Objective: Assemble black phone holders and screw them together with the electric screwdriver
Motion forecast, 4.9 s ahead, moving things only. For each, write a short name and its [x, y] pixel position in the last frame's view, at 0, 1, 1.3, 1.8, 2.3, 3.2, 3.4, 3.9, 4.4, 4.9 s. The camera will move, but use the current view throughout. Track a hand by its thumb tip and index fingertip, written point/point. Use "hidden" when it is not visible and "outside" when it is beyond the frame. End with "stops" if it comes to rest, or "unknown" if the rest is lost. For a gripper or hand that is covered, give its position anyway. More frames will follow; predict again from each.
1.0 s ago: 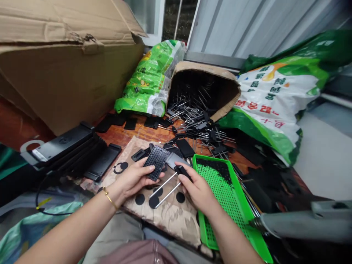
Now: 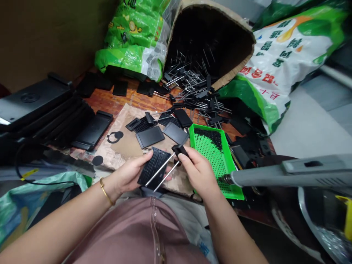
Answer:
black grooved holder base plate: [155, 168] [152, 178] [155, 179] [154, 180] [153, 182] [150, 190] [151, 189] [152, 187] [150, 162] [152, 173]
black clamp jaw with two metal rods: [168, 165] [158, 169] [160, 170] [159, 172] [157, 173] [155, 175] [155, 175] [156, 173] [145, 147] [135, 180]
left hand: [153, 152]/[167, 156] [155, 159]/[168, 178] [158, 161]/[171, 179] [169, 166]/[171, 174] [167, 171]/[168, 176] [171, 186]/[168, 183] [172, 181]/[168, 179] [173, 177]/[167, 175] [150, 146]/[159, 149] [138, 151]/[158, 159]
right hand: [179, 154]/[172, 147] [167, 156]/[161, 152] [168, 157]/[162, 153] [169, 160]/[162, 155] [164, 161]/[159, 159] [161, 164]/[156, 162] [163, 162]/[155, 155] [163, 160]/[153, 154] [163, 158]/[161, 153] [162, 161]/[160, 160]

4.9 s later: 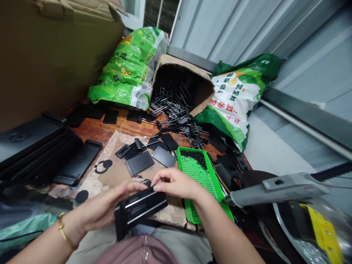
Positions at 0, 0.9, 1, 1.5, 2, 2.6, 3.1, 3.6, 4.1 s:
black grooved holder base plate: [144, 206] [125, 194] [125, 194] [126, 187] [124, 193] [126, 194] [127, 202] [139, 208] [142, 216]
black clamp jaw with two metal rods: [126, 217] [117, 211] [118, 212] [117, 213] [117, 213] [120, 217] [119, 227] [131, 234] [133, 246]
black clamp jaw with two metal rods: [145, 120] [145, 120] [145, 120] [148, 120] [145, 120] [156, 183] [155, 189] [157, 188] [149, 195]
left hand: [130, 183]/[149, 189] [130, 181]/[141, 190] [130, 181]/[141, 190] [128, 178]/[140, 190] [127, 178]/[140, 191] [123, 179]/[140, 185] [122, 182]/[141, 186] [138, 187]/[154, 197] [142, 195]/[156, 203]

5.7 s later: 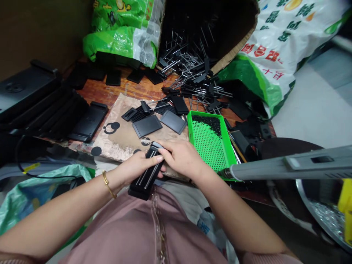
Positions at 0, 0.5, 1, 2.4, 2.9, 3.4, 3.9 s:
black grooved holder base plate: [147, 174] [147, 175] [146, 174] [147, 156] [148, 156] stops
black clamp jaw with two metal rods: [140, 192] [139, 193] [137, 192] [147, 174] [148, 174] stops
black clamp jaw with two metal rods: [152, 161] [152, 161] [152, 159] [145, 140] [148, 139] [148, 138] [151, 139]
left hand: [165, 157]/[165, 165] [167, 163]/[164, 166] [165, 162]/[164, 161] [150, 138]/[153, 139] [153, 140]/[155, 143] [149, 141]/[156, 142] [146, 136]/[158, 142]
right hand: [159, 148]/[153, 143] [160, 150]/[153, 145] [161, 147]/[152, 141] [143, 180]/[145, 160] [145, 178]/[147, 159] [148, 179]/[148, 161] [148, 176]/[149, 159]

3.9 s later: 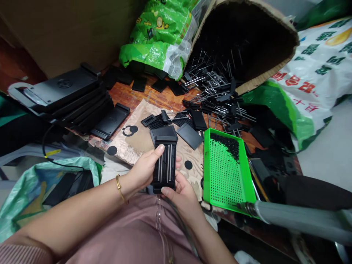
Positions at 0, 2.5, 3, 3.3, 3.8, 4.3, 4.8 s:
black clamp jaw with two metal rods: [164, 186] hidden [144, 157] stops
black clamp jaw with two metal rods: [166, 147] hidden [178, 166] stops
black holder cover plate with centre hole: hidden [268, 122] [211, 146] [196, 152] [159, 188] [161, 176] [155, 199]
right hand: [161, 188]/[162, 168] [257, 130]/[275, 124] [228, 145]/[196, 147] [210, 150]/[182, 155] [166, 204]/[164, 172] [157, 194]/[172, 166] [167, 208]/[167, 176]

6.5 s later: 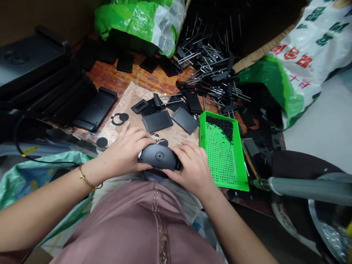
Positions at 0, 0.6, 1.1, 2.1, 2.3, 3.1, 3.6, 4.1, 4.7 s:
black grooved holder base plate: [158, 158] [159, 156] [159, 156] [159, 156] [159, 156] [158, 156] [160, 161] [162, 161] [167, 157]
black clamp jaw with two metal rods: [141, 155] [141, 153] [141, 152] [140, 145] [140, 145] [140, 146] [138, 155] [141, 160] hidden
black clamp jaw with two metal rods: [178, 161] [178, 161] [177, 161] [179, 155] [180, 155] [176, 157] [184, 163] [184, 162] [174, 140]
black holder cover plate with centre hole: [159, 156] [159, 154] [159, 154] [159, 154] [160, 154] [158, 154] [160, 159] [161, 164] [166, 157]
left hand: [153, 164]/[156, 144] [152, 163]/[157, 143] [153, 162]/[157, 142] [143, 166]/[153, 156] [141, 163]/[153, 155] [144, 162]/[156, 153] [150, 161]/[150, 148] [155, 161]/[156, 159] [163, 165]/[161, 163]
right hand: [164, 167]/[170, 148] [163, 167]/[168, 147] [164, 166]/[168, 146] [167, 177]/[167, 161] [172, 172]/[166, 160] [168, 167]/[167, 152] [169, 163]/[169, 153] [174, 159]/[170, 157] [186, 164]/[199, 142]

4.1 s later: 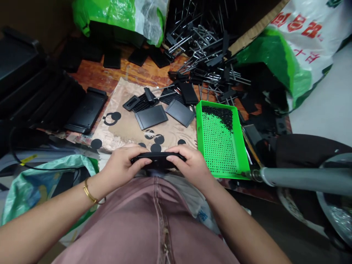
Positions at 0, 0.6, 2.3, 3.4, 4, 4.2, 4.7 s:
black grooved holder base plate: [157, 158] [161, 153] [160, 153] [161, 155] [161, 155] [167, 156] [165, 146]
black clamp jaw with two metal rods: [135, 159] hidden hidden hidden hidden hidden [163, 168]
black clamp jaw with two metal rods: [180, 157] [168, 135] hidden hidden hidden hidden [168, 125]
black holder cover plate with centre hole: [157, 161] [161, 153] [160, 152] [160, 154] [161, 154] [167, 155] [164, 146]
left hand: [150, 158]/[151, 156] [157, 162]/[156, 160] [153, 154]/[156, 153] [157, 155]/[161, 150] [157, 154]/[161, 150] [157, 155]/[160, 151] [165, 158]/[161, 150]
right hand: [170, 155]/[166, 153] [180, 159]/[192, 135] [170, 153]/[168, 152] [166, 160]/[166, 154] [163, 158]/[165, 152] [177, 158]/[176, 155] [178, 152]/[176, 146]

